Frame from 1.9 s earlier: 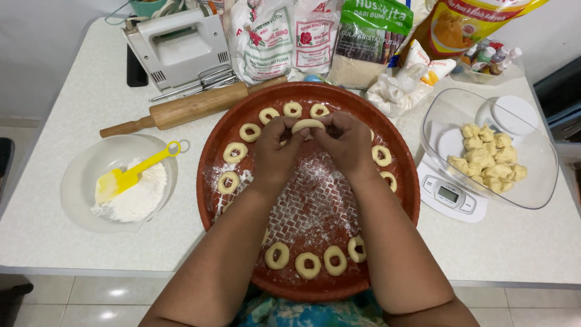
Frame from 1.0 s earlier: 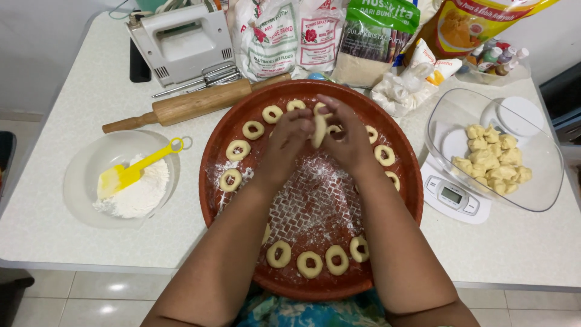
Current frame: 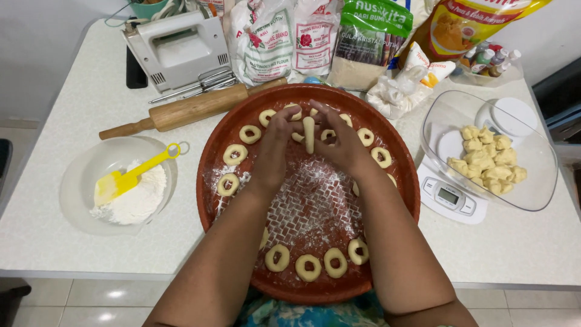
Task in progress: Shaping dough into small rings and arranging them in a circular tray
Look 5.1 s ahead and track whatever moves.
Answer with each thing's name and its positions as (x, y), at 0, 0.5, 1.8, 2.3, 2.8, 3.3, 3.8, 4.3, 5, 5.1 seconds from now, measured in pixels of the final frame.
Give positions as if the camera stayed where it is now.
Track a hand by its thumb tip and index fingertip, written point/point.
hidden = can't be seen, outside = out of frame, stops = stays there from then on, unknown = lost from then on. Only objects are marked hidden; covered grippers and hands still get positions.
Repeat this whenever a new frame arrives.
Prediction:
pale dough ring: (309, 134) (317, 134) (312, 136) (313, 134) (315, 138) (321, 131) (310, 136) stops
left hand: (280, 118)/(300, 108) (296, 122)/(316, 123) (297, 122)/(318, 124) (288, 119)/(318, 129) (306, 125)/(319, 135) (302, 129)/(315, 133) (289, 118)/(309, 125) (290, 122)/(309, 118) (288, 120)/(311, 116) (293, 123)/(314, 121)
right hand: (308, 143)/(313, 101) (316, 125)/(337, 90) (306, 138)/(329, 86) (306, 142)/(322, 94) (319, 132)/(343, 88) (319, 126)/(353, 78) (303, 140)/(326, 88) (307, 145)/(320, 100) (298, 146)/(315, 96) (311, 140)/(331, 92)

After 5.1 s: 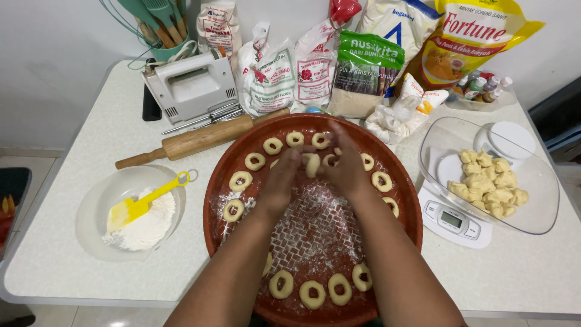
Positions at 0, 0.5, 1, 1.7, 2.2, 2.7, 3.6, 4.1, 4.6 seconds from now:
left hand: (295, 151)/(314, 148) (307, 157)/(316, 162) (299, 151)/(317, 153) (309, 150)/(320, 155) (307, 162)/(311, 162) (305, 158)/(302, 139) (298, 155)/(306, 143) (296, 154)/(307, 150) (299, 157)/(311, 142)
right hand: (313, 166)/(330, 121) (320, 152)/(357, 111) (307, 168)/(327, 119) (324, 159)/(350, 109) (311, 161)/(312, 157) (310, 164)/(310, 158) (308, 166)/(306, 147) (305, 172)/(308, 144) (305, 172)/(308, 134)

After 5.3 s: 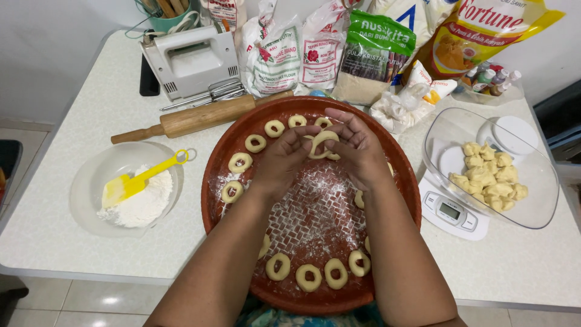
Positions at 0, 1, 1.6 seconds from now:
pale dough ring: (324, 145) (313, 142) (314, 149)
left hand: (312, 141)/(318, 125) (310, 140)/(309, 118) (310, 142)/(311, 142)
right hand: (326, 144)/(329, 109) (312, 151)/(315, 119) (316, 158)/(310, 130)

